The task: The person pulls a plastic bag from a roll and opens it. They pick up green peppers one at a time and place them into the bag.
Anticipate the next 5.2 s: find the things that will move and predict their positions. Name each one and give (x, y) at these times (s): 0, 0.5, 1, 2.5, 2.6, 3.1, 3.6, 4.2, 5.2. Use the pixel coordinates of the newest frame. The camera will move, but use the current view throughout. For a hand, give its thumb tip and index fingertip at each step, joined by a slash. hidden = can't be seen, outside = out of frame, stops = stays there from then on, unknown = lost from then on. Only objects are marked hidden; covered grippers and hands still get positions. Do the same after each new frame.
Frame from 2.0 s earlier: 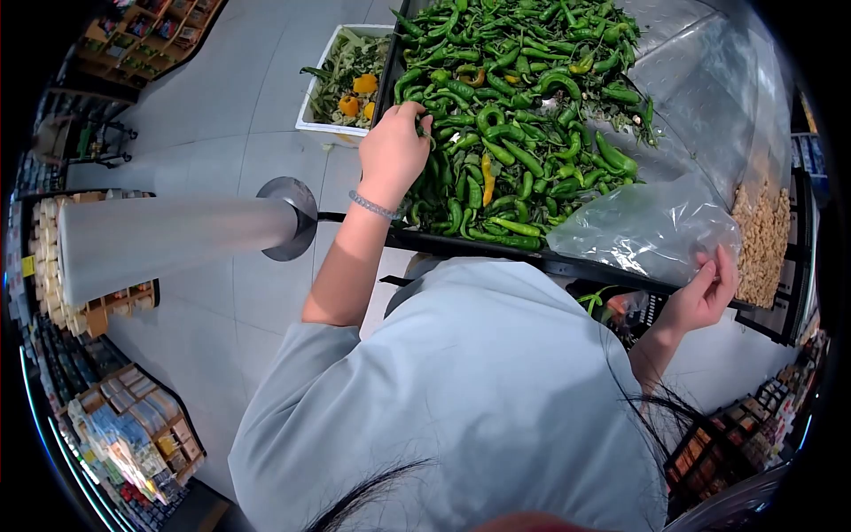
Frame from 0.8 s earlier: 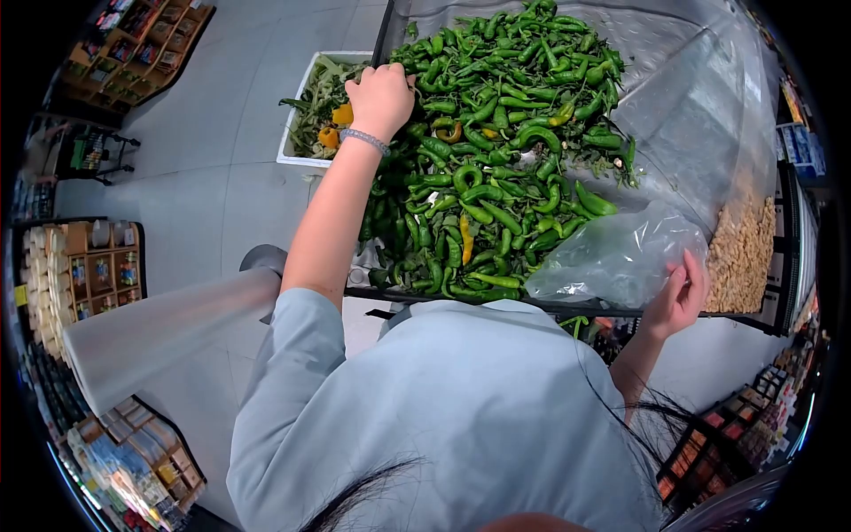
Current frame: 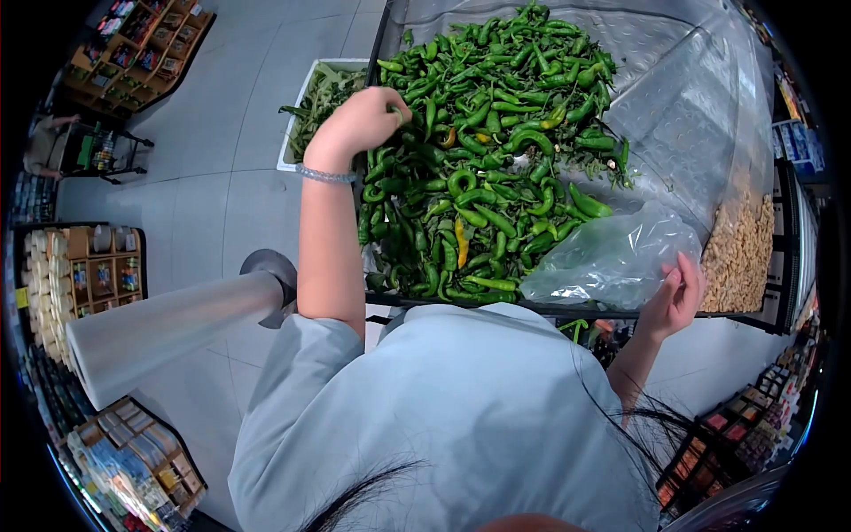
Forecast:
clear plastic bag: (612, 259) (613, 260) (612, 259) (610, 256) (610, 256) (611, 256) (611, 257) (606, 258) (683, 279)
small curved green pepper: hidden hidden hidden (507, 22) (477, 2) (489, 3) (502, 5) (483, 51) (636, 326)
short thick green pepper: hidden hidden hidden hidden hidden hidden (518, 5) (512, 55) (617, 322)
left hand: (403, 111)/(400, 107) (388, 66)/(392, 65) (404, 38)/(394, 35) (506, 19)/(500, 15) (473, 9)/(466, 3) (564, 35)/(564, 24) (528, 11)/(520, 12) (502, 16)/(530, 27) (630, 345)/(670, 314)
right hand: (677, 270)/(680, 253) (677, 267)/(680, 252) (674, 264)/(677, 246) (668, 261)/(668, 246) (668, 260)/(668, 247) (665, 258)/(666, 243) (663, 258)/(663, 244) (661, 263)/(660, 248) (716, 306)/(746, 241)

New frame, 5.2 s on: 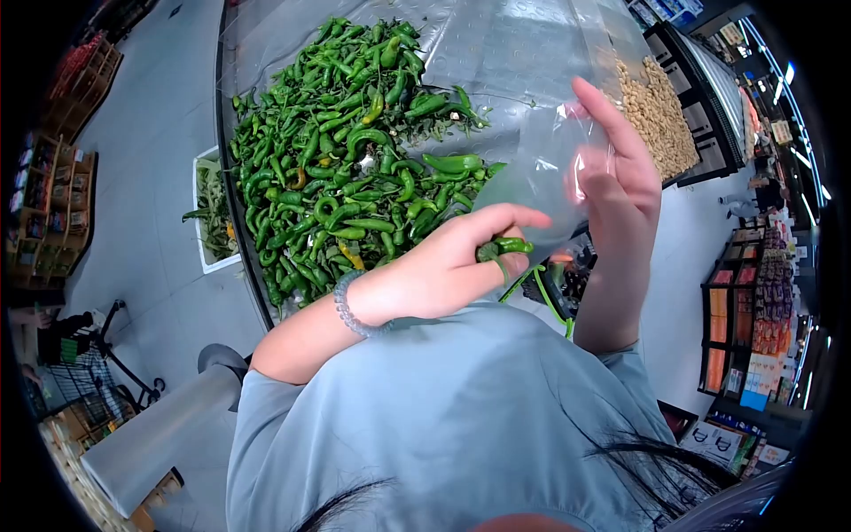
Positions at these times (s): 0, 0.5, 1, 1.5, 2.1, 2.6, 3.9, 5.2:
clear plastic bag: (548, 173) (519, 155) (524, 144) (498, 195) (548, 203) (566, 195) stops
small curved green pepper: (512, 245) (438, 146) (516, 179) (514, 232) hidden hidden hidden hidden
short thick green pepper: (488, 251) (421, 160) (501, 202) (491, 244) hidden hidden hidden hidden
left hand: (515, 266)/(545, 213) (463, 153)/(457, 154) (494, 187)/(513, 171) (506, 253)/(525, 170) (567, 231)/(568, 206) (433, 188)/(429, 167) (404, 177)/(416, 187) (367, 206)/(365, 220)
right hand: (585, 174)/(577, 92) (531, 139)/(615, 92) (542, 193)/(563, 159) (551, 237)/(587, 171) (591, 170)/(588, 171) (610, 169)/(640, 160) (467, 169)/(478, 184) (463, 206)/(454, 187)

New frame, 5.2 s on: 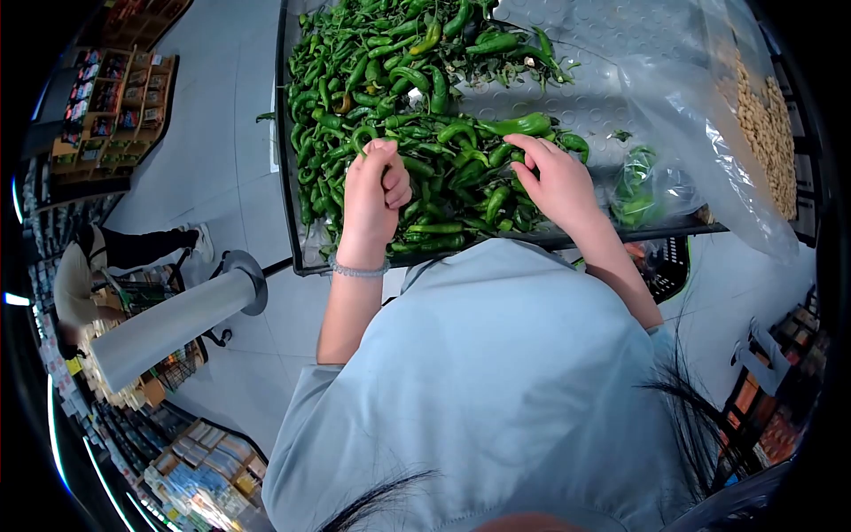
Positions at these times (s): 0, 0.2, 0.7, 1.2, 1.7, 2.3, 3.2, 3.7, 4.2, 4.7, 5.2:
clear plastic bag: (652, 189) (652, 189) (652, 189) (652, 189) (652, 189) (652, 189) (652, 189) (652, 189) (652, 189) (652, 189) (671, 191)
short dark green pepper: hidden (435, 182) (384, 169) (370, 188) (394, 204) (413, 211) (383, 215) (352, 213) (433, 212) (420, 198) (684, 148)
slender light green pepper: (435, 229) (435, 229) (435, 229) (435, 229) (435, 229) (435, 229) (435, 229) (452, 210) (440, 243) (446, 214) hidden
narrow dark green pepper: hidden hidden (466, 183) (484, 188) (497, 157) (611, 129) hidden hidden hidden hidden hidden
left hand: (393, 147)/(389, 162) (453, 188)/(438, 180) (424, 164)/(411, 163) (369, 156)/(375, 153) (421, 207)/(403, 210) (438, 202)/(427, 216) (400, 221)/(398, 202) (381, 203)/(377, 194) (399, 173)/(463, 185) (350, 171)/(441, 146) (689, 178)/(691, 185)
right hand: (518, 168)/(512, 143) (518, 171)/(509, 147) (494, 192)/(492, 176) (511, 200)/(516, 190) (508, 173)/(509, 153) (468, 211)/(473, 200) (455, 235)/(460, 223) (477, 216)/(476, 208) (473, 209)/(458, 194) (790, 230)/(806, 238) (759, 205)/(784, 194)

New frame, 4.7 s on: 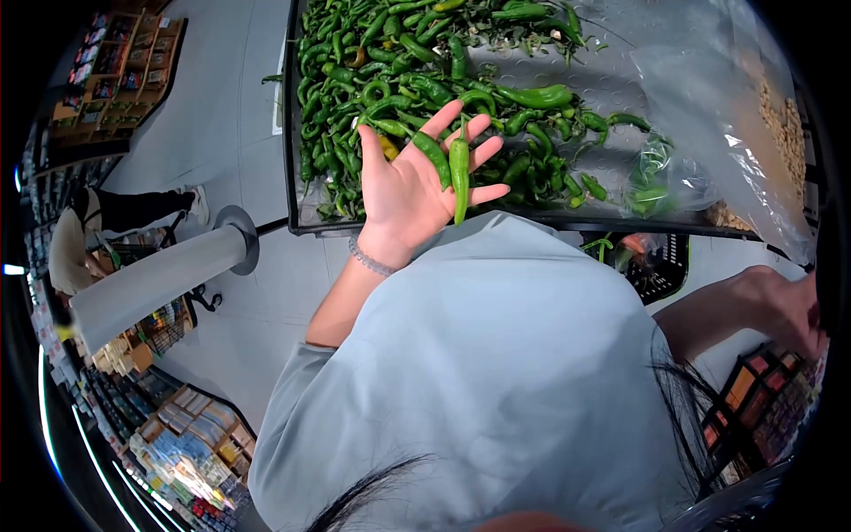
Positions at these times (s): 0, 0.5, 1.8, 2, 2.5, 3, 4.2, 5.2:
clear plastic bag: (668, 180) (689, 185) (654, 185) stops
short dark green pepper: (432, 156) (713, 137) hidden hidden hidden hidden hidden hidden
left hand: (359, 122)/(460, 104) (715, 167)/(716, 176) (386, 186)/(363, 177) (407, 209)/(389, 198) (381, 196)/(364, 186) (344, 183)/(331, 172) (405, 161)/(403, 145) (380, 156)/(385, 135)
right hand: (806, 239)/(819, 250) (781, 206)/(804, 201) (781, 172)/(797, 179) (774, 172)/(791, 182) (654, 190)/(669, 186) (574, 172)/(574, 159) (569, 168)/(567, 159) (568, 168)/(567, 160)

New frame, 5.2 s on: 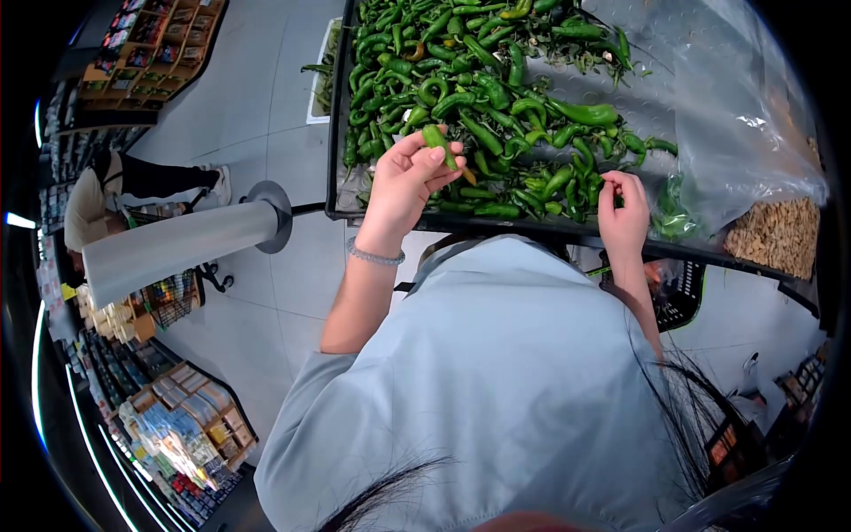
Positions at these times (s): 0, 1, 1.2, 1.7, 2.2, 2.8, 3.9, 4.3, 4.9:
stubby light green pepper: (437, 144) (506, 190) (506, 190) hidden hidden hidden hidden hidden hidden
smooth green pepper: hidden hidden hidden hidden (456, 139) (458, 121) hidden hidden hidden
left hand: (437, 147)/(442, 128) (483, 124)/(458, 86) (516, 153)/(492, 93) (534, 178)/(549, 150) (472, 144)/(467, 129) (447, 125)/(472, 106) (409, 106)/(395, 93) (419, 95)/(410, 98) (480, 142)/(481, 122)

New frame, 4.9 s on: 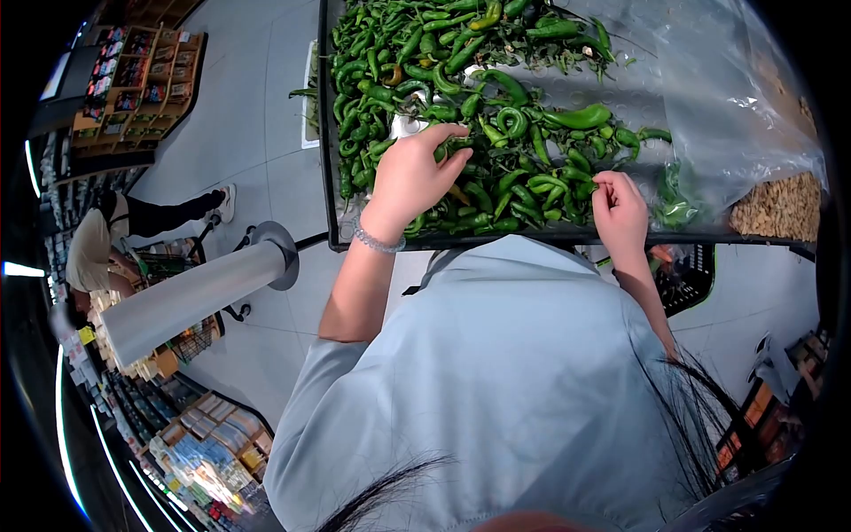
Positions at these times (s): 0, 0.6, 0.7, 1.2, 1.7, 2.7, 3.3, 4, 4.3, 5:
pointed light green pepper: hidden (493, 140) (488, 141) (477, 96) (494, 141) stops
curled orange-brown pepper: (392, 76) (392, 76) (392, 76) (392, 76) (392, 76) (392, 76) (394, 76) (397, 77) (412, 98) (466, 155)
left hand: (469, 162)/(467, 141) (474, 141)/(488, 134) (468, 141)/(480, 134) (461, 95)/(483, 86) (482, 127)/(480, 104) (435, 97)/(415, 74) (431, 93)/(415, 92) (414, 94)/(388, 80) (418, 110)/(406, 101) (427, 75)/(405, 68)

